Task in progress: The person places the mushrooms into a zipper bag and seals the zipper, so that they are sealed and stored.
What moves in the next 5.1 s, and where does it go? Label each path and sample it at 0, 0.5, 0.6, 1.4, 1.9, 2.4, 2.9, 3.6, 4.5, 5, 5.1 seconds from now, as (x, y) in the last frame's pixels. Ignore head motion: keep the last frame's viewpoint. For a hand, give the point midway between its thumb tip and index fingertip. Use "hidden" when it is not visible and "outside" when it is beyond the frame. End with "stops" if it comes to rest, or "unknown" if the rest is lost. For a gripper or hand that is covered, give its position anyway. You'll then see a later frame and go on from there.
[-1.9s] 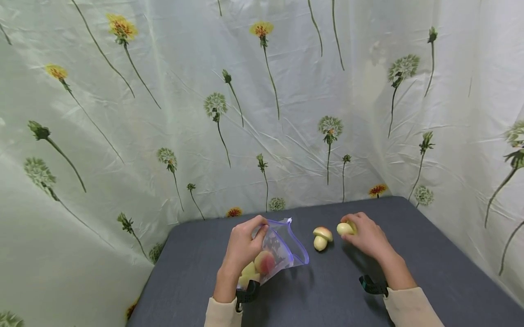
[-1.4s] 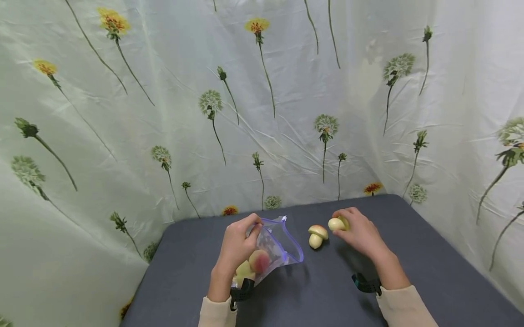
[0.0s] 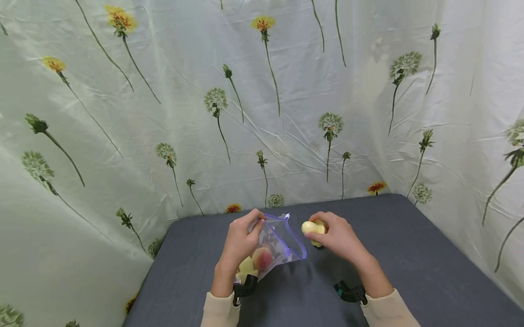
cream mushroom with reddish cap: (313, 228) (305, 230) (303, 230) (293, 237) (288, 237) (281, 238) (276, 240) (262, 240) hidden hidden hidden
right hand: (306, 231) (296, 231) (295, 232) (283, 234) (278, 231) (273, 233) (269, 233) (269, 230) (297, 224) (311, 223) (312, 225)

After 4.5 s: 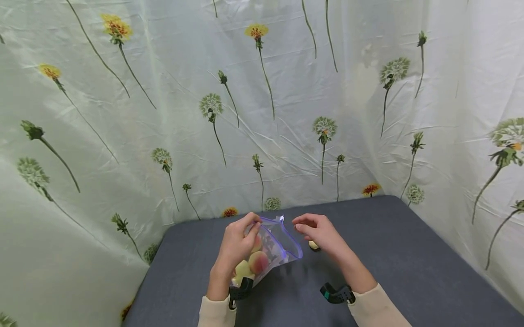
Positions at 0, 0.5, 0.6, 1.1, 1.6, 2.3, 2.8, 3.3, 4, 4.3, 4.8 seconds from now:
right hand: (292, 226) (306, 226) (308, 227) (312, 231) (310, 237) (309, 244) (311, 247) (311, 247) (312, 246) (313, 245) (314, 241)

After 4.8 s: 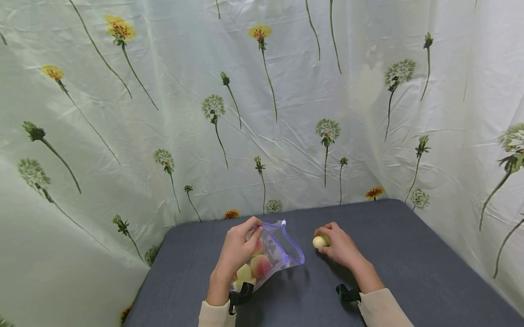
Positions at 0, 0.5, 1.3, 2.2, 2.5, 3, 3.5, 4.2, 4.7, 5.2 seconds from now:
cream mushroom with reddish cap: (321, 241) (321, 237) (319, 233) (317, 232) (314, 233) (311, 233) (309, 234) (297, 241) (287, 248) (280, 252)
right hand: (316, 245) (315, 241) (312, 237) (309, 236) (307, 237) (303, 238) (300, 238) (287, 242) (278, 244) (274, 247)

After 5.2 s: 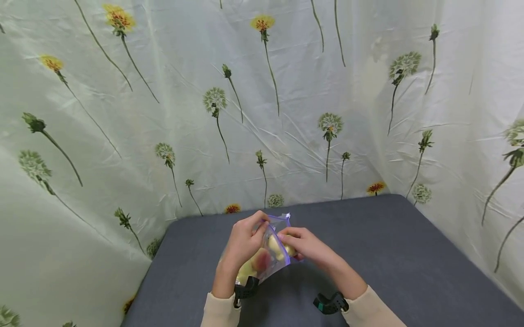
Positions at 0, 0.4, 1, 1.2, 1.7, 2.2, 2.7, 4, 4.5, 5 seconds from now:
clear zipper bag with purple seal: (270, 249) (269, 249) (269, 250) (269, 250) (269, 252) (271, 252) (267, 256) (262, 260) stops
cream mushroom with reddish cap: (282, 245) (279, 245) (269, 256) hidden hidden hidden hidden hidden hidden hidden
left hand: (266, 225) (265, 224) (264, 223) (264, 223) (264, 224) (273, 226) (282, 231) (298, 282) (299, 290) (300, 297)
right hand: (276, 240) (274, 236) (272, 240) (271, 240) (283, 230) (291, 217) (292, 219) (292, 219) (291, 217) (294, 215)

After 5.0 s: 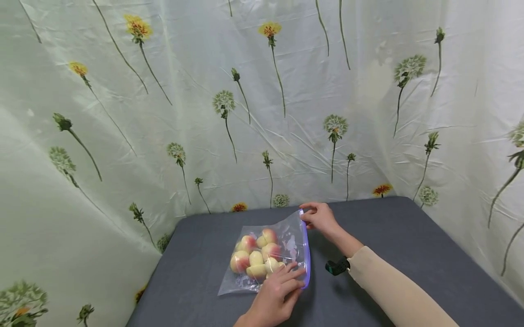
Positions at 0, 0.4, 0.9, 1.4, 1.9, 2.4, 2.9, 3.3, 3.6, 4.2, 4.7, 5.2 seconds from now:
left hand: (302, 292) (305, 296) (308, 298) (294, 233) (295, 207) (295, 207) (297, 214) stops

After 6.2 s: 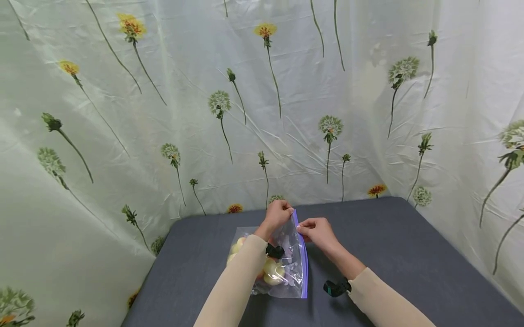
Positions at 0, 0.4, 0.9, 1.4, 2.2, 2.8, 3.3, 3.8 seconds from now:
right hand: (296, 229) (296, 232) (297, 237) (297, 241) (298, 247) (298, 252) (299, 256) (301, 259)

